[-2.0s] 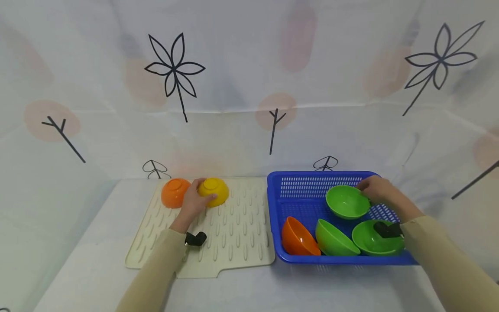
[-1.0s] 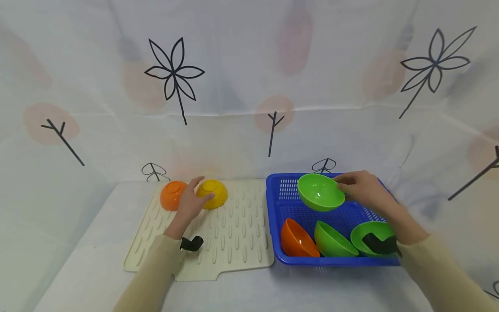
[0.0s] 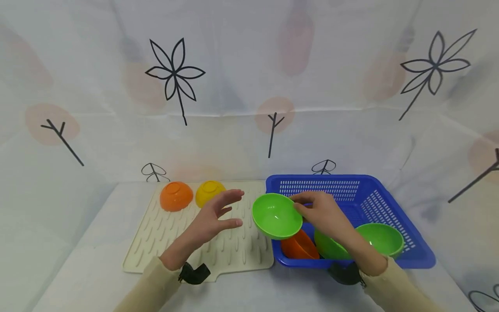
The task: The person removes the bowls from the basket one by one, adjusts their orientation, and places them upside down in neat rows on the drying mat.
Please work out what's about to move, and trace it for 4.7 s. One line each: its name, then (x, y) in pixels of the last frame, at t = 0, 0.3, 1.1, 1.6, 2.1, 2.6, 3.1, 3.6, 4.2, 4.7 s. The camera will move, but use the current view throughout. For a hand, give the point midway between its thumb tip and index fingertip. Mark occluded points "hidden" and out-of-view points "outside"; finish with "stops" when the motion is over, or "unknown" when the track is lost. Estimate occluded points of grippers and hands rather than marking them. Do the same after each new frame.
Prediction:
green plastic bowl: (277, 216) (264, 218) (250, 211) (249, 209) (245, 211) (241, 209) (240, 210) (238, 212) (235, 215) (230, 212)
left hand: (250, 206) (254, 216) (245, 212) (241, 213) (239, 214) (235, 216) (238, 218) (234, 210) (236, 215) (232, 213)
right hand: (299, 205) (287, 207) (275, 203) (275, 203) (273, 206) (269, 204) (265, 206) (263, 209) (259, 210) (250, 212)

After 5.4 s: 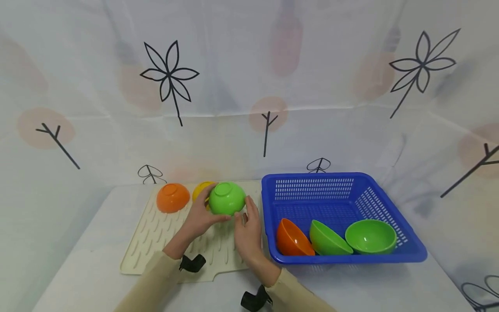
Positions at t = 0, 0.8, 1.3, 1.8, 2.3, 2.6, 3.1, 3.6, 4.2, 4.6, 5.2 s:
green plastic bowl: (227, 199) (242, 196) stops
orange plastic bowl: (293, 239) (293, 239) (293, 239) (293, 239) (293, 239) (293, 239) (293, 239) (293, 239) (293, 239) (296, 238) (295, 228)
left hand: (230, 200) (245, 189) stops
right hand: (248, 205) (262, 198) (254, 198) (251, 199) (239, 198) (242, 195) (287, 169) (291, 195) (291, 220) (293, 220) (299, 210)

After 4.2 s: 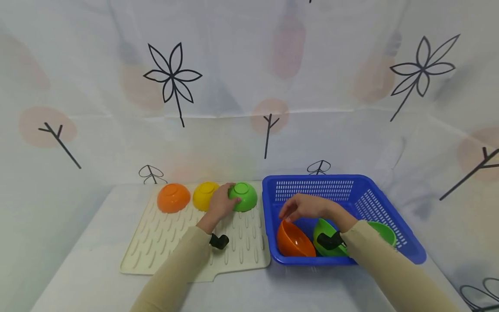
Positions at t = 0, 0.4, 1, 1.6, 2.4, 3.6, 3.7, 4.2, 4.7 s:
orange plastic bowl: (294, 240) (296, 238) (295, 228) (294, 219) (272, 226) (251, 223) (250, 222) (244, 218) (241, 216)
left hand: (244, 191) (244, 192) (245, 192) (242, 196) (261, 221) (247, 222) (245, 222) (238, 220) (235, 221)
right hand: (291, 221) (293, 221) (299, 211) (305, 205) (289, 212) (274, 210) (274, 210) (270, 211) (267, 214)

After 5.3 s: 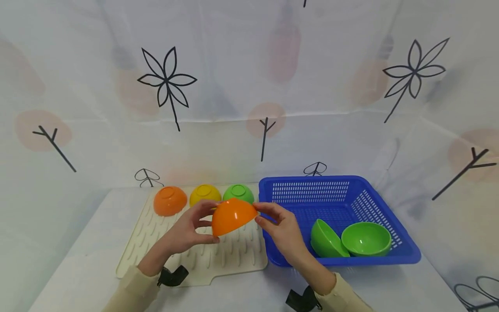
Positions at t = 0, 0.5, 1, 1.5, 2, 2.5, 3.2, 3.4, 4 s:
orange plastic bowl: (234, 217) (230, 218) (227, 220) (226, 222) (219, 224) (207, 228) (190, 238) (182, 239) (166, 237)
left hand: (228, 223) (225, 225) (223, 225) (222, 229) (216, 223) (207, 228) (190, 236) (183, 238) (172, 230)
right hand: (262, 213) (254, 218) (247, 222) (245, 223) (237, 223) (225, 229) (209, 238) (202, 242) (184, 247)

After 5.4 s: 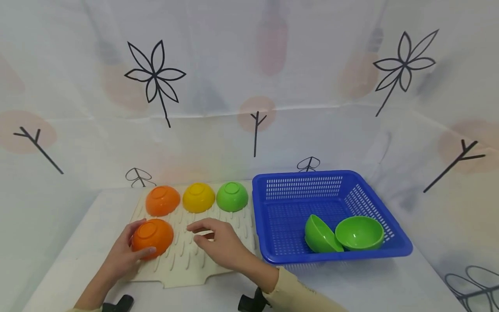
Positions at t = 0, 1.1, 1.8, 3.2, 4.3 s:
green plastic bowl: (321, 236) (321, 236) (321, 236) (300, 233) (303, 209)
right hand: (197, 233) (305, 189) (316, 220) (308, 208) (316, 195)

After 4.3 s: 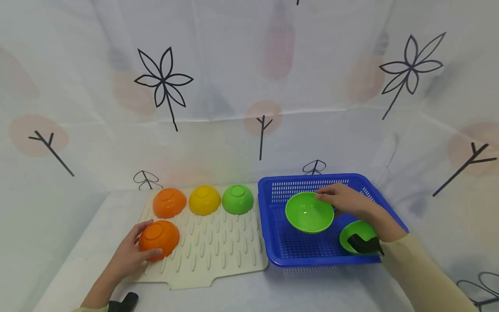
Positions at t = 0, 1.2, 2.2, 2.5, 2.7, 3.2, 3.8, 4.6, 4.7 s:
green plastic bowl: (310, 212) (279, 226) (243, 227) (240, 226) (238, 224) (238, 224) (234, 222) (229, 222) (229, 221)
left hand: (165, 236) (194, 216) (236, 225) (234, 223) (232, 223) (233, 228) (231, 230) (224, 229) (224, 229)
right hand: (322, 198) (295, 208) (265, 212) (262, 210) (261, 209) (261, 212) (257, 215) (248, 217) (247, 216)

